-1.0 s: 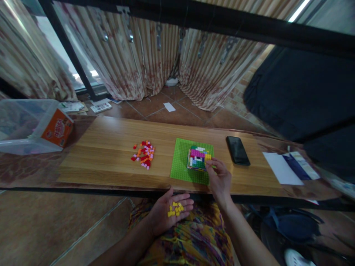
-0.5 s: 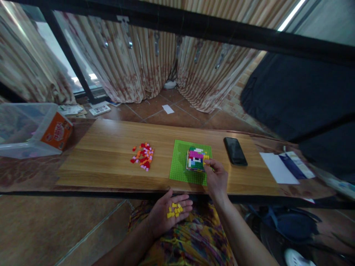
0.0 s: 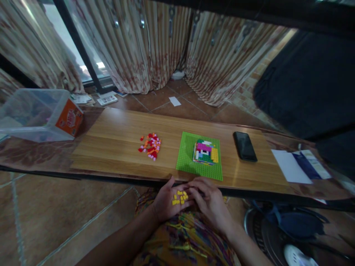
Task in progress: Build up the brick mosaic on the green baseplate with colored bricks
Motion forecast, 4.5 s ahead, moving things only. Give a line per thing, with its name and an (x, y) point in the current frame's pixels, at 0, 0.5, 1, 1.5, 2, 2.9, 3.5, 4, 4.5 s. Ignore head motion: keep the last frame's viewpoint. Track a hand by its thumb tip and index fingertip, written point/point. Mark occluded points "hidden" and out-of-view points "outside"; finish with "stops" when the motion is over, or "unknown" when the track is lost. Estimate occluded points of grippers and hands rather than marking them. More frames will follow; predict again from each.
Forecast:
green baseplate with brick mosaic: (200, 155) (200, 155) (200, 155) (200, 155) (200, 155) (194, 152) (189, 152) stops
handful of yellow bricks: (180, 197) (180, 198) (179, 199) (180, 199) (179, 198) (177, 198) (184, 193) (186, 186) (186, 199)
small yellow brick: hidden (189, 190) (213, 159) (213, 158) (212, 159) hidden hidden hidden hidden
left hand: (175, 177)/(193, 184) (176, 178)/(194, 185) (176, 179)/(192, 187) (177, 180)/(193, 187) (176, 179)/(192, 187) (176, 180)/(190, 187) (178, 172)/(196, 178) (180, 164)/(200, 170) (188, 180)/(203, 189)
right hand: (194, 189)/(189, 186) (192, 189)/(187, 190) (215, 161)/(213, 159) (214, 160)/(214, 159) (214, 159)/(215, 155) (202, 142)/(193, 133) (210, 164)/(205, 162) (196, 186)/(190, 181) (209, 172)/(207, 170)

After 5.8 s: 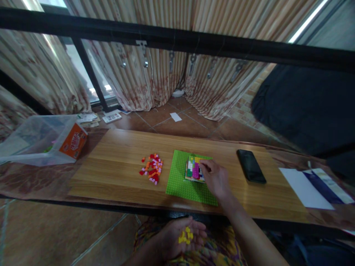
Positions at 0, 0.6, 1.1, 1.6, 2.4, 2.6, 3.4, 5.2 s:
handful of yellow bricks: (186, 236) (186, 235) (186, 235) (184, 225) (185, 227) (185, 232) (181, 230) hidden
small yellow brick: hidden hidden hidden hidden (194, 215) (208, 184) (203, 164) hidden
left hand: (192, 217)/(204, 229) (192, 216)/(205, 229) (191, 215)/(204, 229) (179, 203)/(198, 212) (178, 200)/(198, 206) (183, 206)/(202, 215) (180, 205)/(199, 214) unknown
right hand: (201, 165)/(198, 164) (201, 164)/(199, 165) (199, 163)/(202, 155) (212, 171)/(211, 166) (199, 216)/(192, 214) (210, 187)/(206, 184) (204, 164)/(201, 162) (186, 228)/(180, 225)

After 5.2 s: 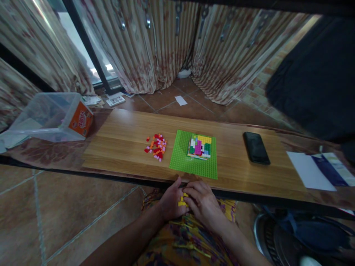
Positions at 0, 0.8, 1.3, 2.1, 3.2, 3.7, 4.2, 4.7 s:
small yellow brick: hidden (213, 153) (207, 144) (208, 141) hidden hidden hidden hidden
small yellow brick: hidden hidden hidden hidden hidden (188, 193) (212, 146) (209, 142)
right hand: (186, 197)/(182, 194) (213, 155)/(213, 154) (210, 145)/(207, 145) (210, 142)/(209, 142) (195, 198)/(188, 196) (191, 193)/(188, 194) (214, 148)/(213, 148) (209, 144)/(208, 143)

